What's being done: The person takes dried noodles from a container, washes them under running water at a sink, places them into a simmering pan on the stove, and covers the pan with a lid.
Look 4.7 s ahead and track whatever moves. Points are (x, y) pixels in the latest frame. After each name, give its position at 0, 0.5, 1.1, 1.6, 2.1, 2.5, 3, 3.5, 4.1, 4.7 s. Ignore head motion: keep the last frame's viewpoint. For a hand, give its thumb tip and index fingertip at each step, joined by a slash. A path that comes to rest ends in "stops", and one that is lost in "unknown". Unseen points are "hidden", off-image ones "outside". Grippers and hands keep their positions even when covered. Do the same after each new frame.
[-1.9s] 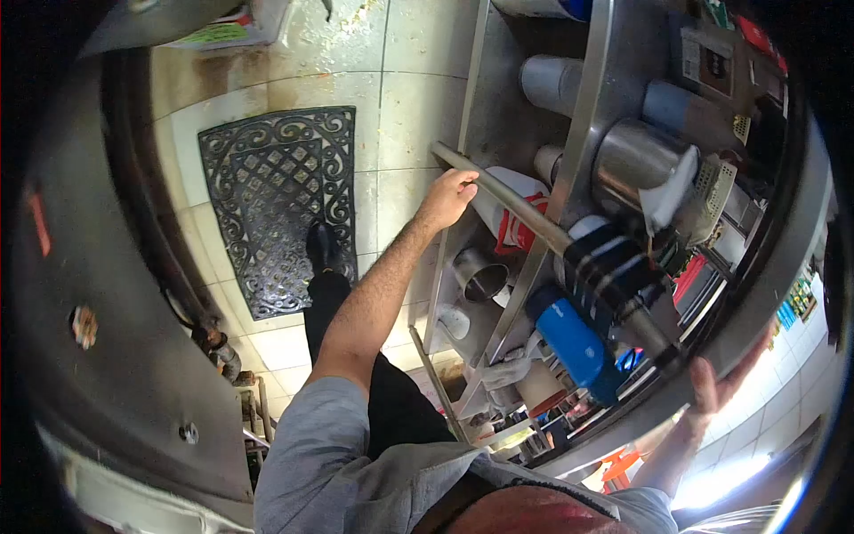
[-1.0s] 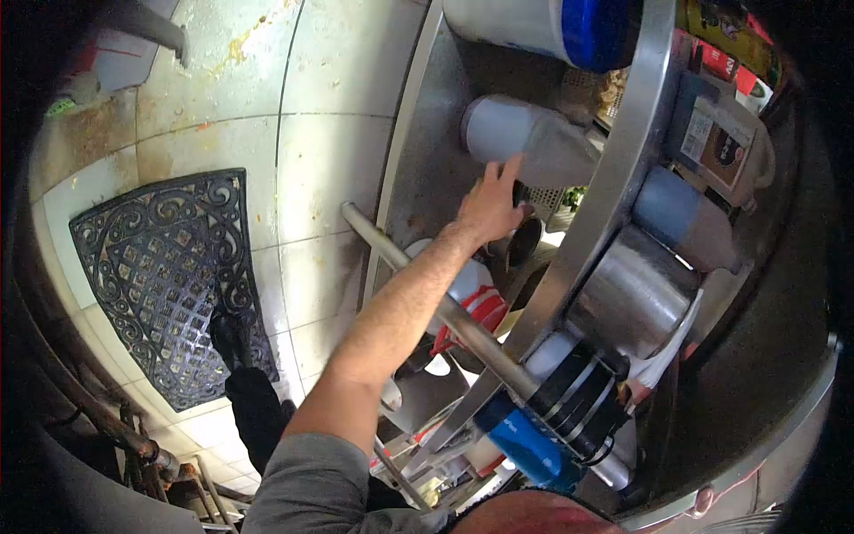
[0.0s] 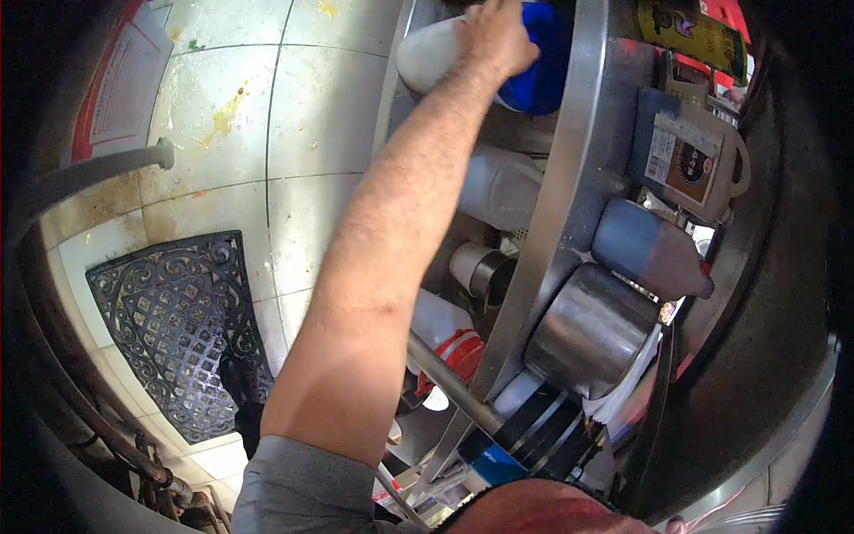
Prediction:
white plastic container with blue lid: (478, 57) (479, 148) (458, 150) (458, 150) (458, 150) hidden hidden hidden hidden hidden
dark sauce jug with red cap and yellow label: hidden (519, 53) (488, 62) (342, 71) (238, 515) outside outside outside outside outside
left hand: (520, 31)/outside (525, 156)/(522, 115) (557, 93)/(552, 81) (460, 46)/(415, 48) outside/(246, 532) outside outside outside outside outside
right hand: (698, 480)/(749, 452) (714, 465)/(757, 437) (724, 465)/(762, 434) (741, 488)/(798, 413) unknown

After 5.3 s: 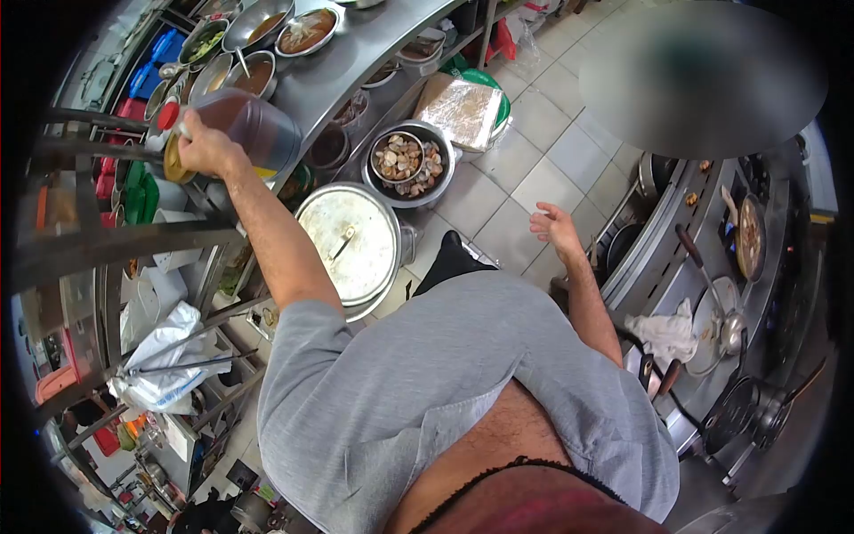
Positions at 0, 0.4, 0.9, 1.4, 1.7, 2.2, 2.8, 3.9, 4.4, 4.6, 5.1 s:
plastic-wrapped cardboard sheet: (458, 111) (458, 111) (458, 111) (458, 111) (459, 115) (471, 114) (507, 125) stops
green-lidded bucket: (478, 104) (478, 104) (478, 104) (478, 104) (479, 97) (485, 90) (515, 105) stops
white plastic noodle tray: hidden hidden hidden hidden hidden hidden (425, 99) (419, 102) (444, 104) stops
left hand: (190, 110)/(199, 116) (200, 107)/(190, 126) (448, 110)/(439, 110) (443, 95)/(432, 96) (430, 91)/(421, 95) (436, 100)/(433, 110) (404, 109)/(401, 118) (425, 90)/(428, 101) (469, 101)/(471, 117) (476, 102)/(477, 118) (468, 97)/(457, 106)
right hand: (535, 214)/(536, 206) (557, 144)/(559, 140) (497, 64)/(487, 61) (456, 85)/(444, 90) (441, 85)/(428, 88) (430, 94)/(419, 86) (430, 93)/(416, 93) (433, 80)/(427, 78) (434, 79)/(427, 75) (438, 77)/(430, 74) (450, 102)/(446, 103)

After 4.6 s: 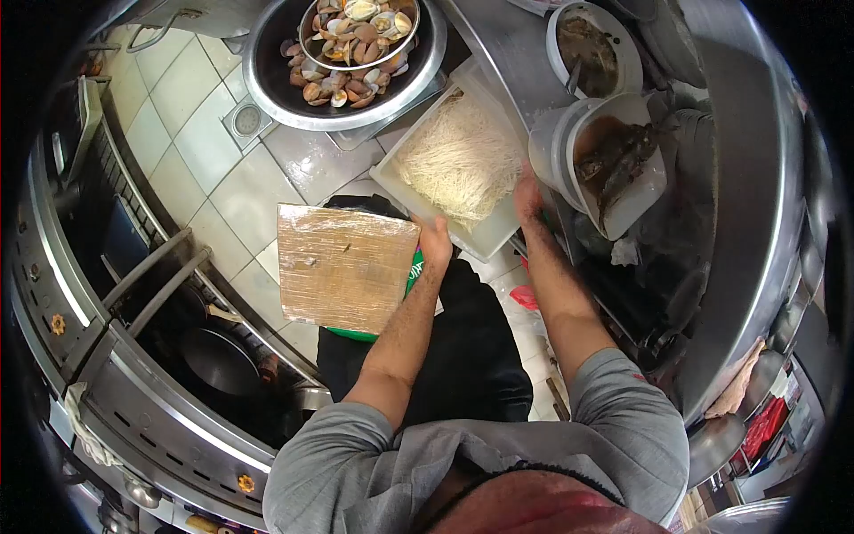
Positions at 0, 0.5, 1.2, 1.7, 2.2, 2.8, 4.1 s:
bundle of dried white noodles: (456, 160) (456, 160) (469, 173) (469, 197) (474, 232) (476, 273) (461, 205)
left hand: (443, 216)/(416, 205) (452, 208)/(440, 179) (477, 167)/(468, 141) (445, 188)/(423, 163) (496, 194)/(503, 169) (434, 147)/(424, 148) (431, 224)/(418, 178)
right hand: (522, 173)/(534, 163) (465, 171)/(469, 164) (495, 196)/(508, 178) (503, 219)/(497, 208) (480, 251)/(481, 233) (518, 309)/(514, 281) (496, 217)/(491, 203)

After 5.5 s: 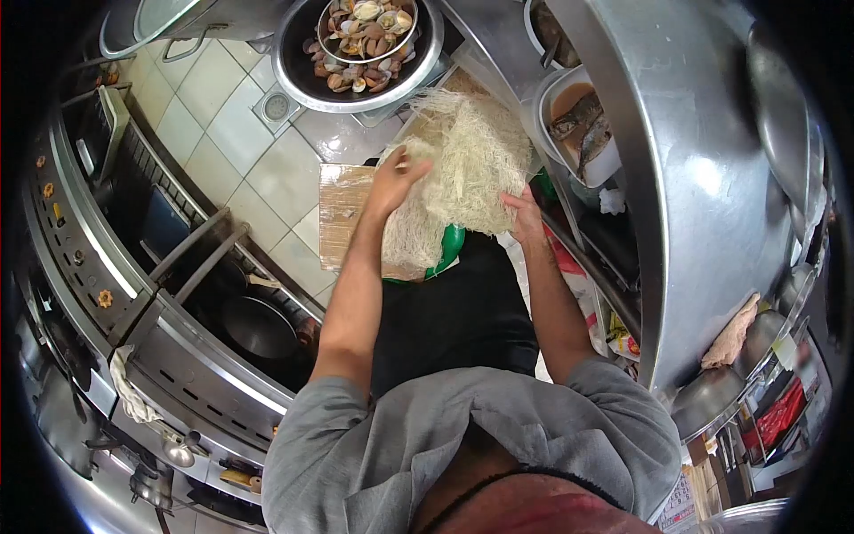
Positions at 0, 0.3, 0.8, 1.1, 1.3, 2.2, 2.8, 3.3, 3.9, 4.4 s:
bundle of dried white noodles: (454, 180) (448, 177) (442, 177) (433, 176) (436, 173) (437, 190) (420, 192) (423, 198) (399, 221) (369, 230)
left hand: (430, 165)/(403, 148) (463, 182)/(437, 147) (467, 178)/(454, 153) (465, 177)/(450, 152) (456, 171)/(441, 146) (457, 184)/(443, 160) (402, 216)/(391, 191) (401, 215)/(376, 189) (389, 239)/(377, 215) (352, 254)/(343, 227)
right hand: (500, 196)/(506, 172) (495, 202)/(500, 180) (488, 165)/(493, 156) (489, 163)/(494, 153) (492, 152)/(483, 149) (509, 129)/(514, 123) (505, 156)/(517, 141) (453, 191)/(467, 180) (462, 131)/(447, 110) (486, 113)/(501, 104)

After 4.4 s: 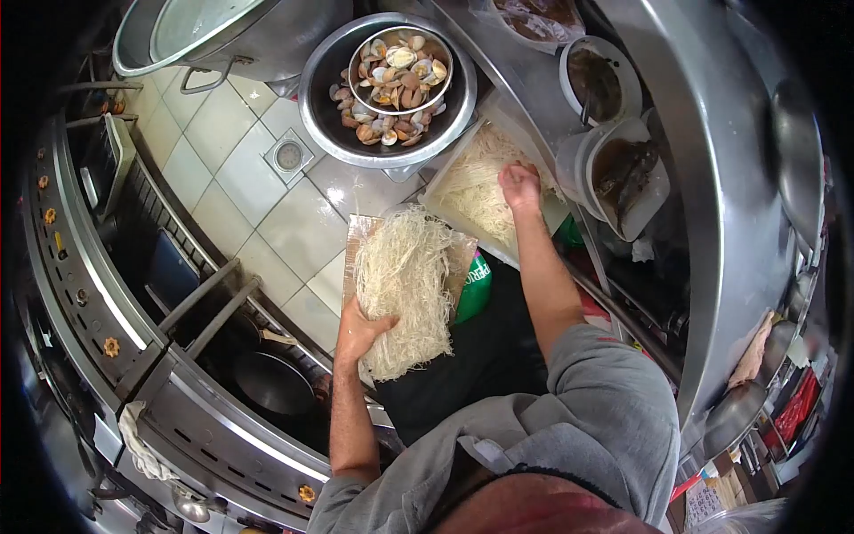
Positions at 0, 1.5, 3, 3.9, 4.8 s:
white plastic noodle tray: (491, 184) (503, 152) (491, 178) stops
bundle of dried white noodles: (406, 291) (388, 310) (388, 273) (411, 281) (414, 278)
left hand: (397, 319)/(384, 289) (388, 345)/(365, 318) (461, 212)/(438, 203) (414, 305)/(390, 292) (416, 293)/(400, 276)
right hand: (512, 167)/(525, 156) (544, 170)/(543, 162) (529, 192)/(538, 183) (490, 194)/(484, 190) (418, 284)/(421, 276)

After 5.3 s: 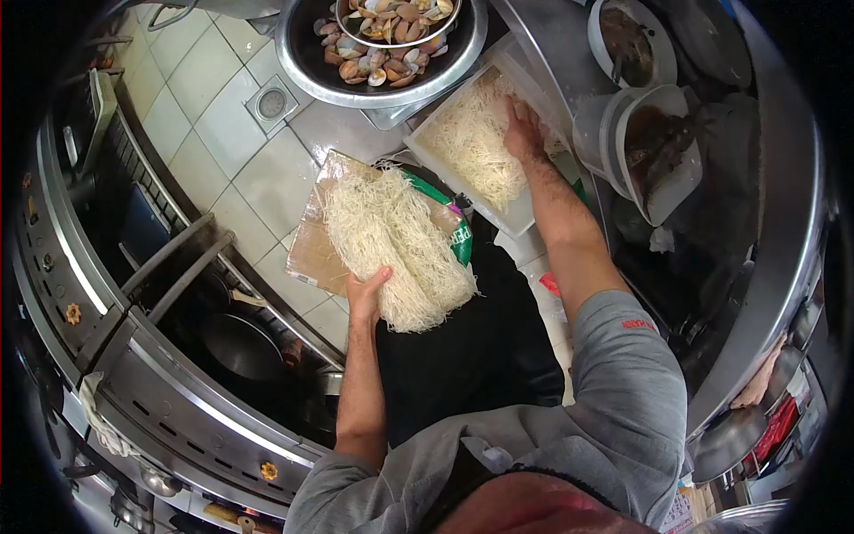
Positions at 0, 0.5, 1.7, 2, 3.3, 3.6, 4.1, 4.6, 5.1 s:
bundle of dried white noodles: (398, 248) (399, 248) (381, 262) (364, 265) outside outside outside outside outside
steel ladle with black handle: (133, 454) (133, 454) (133, 454) (133, 454) (133, 454) (133, 454) (133, 454) (151, 445) outside
left hand: (389, 269)/(374, 254) (389, 264)/(376, 249) (369, 275)/(363, 248) (346, 293)/(338, 264) outside outside outside outside outside
right hand: (512, 129)/(506, 101) (510, 175)/(502, 156) (402, 262)/(378, 257) (547, 124)/(545, 118) (484, 199)/(478, 177) (350, 421)/(339, 401) (298, 520)/(286, 514) (188, 482)/(174, 470) unknown

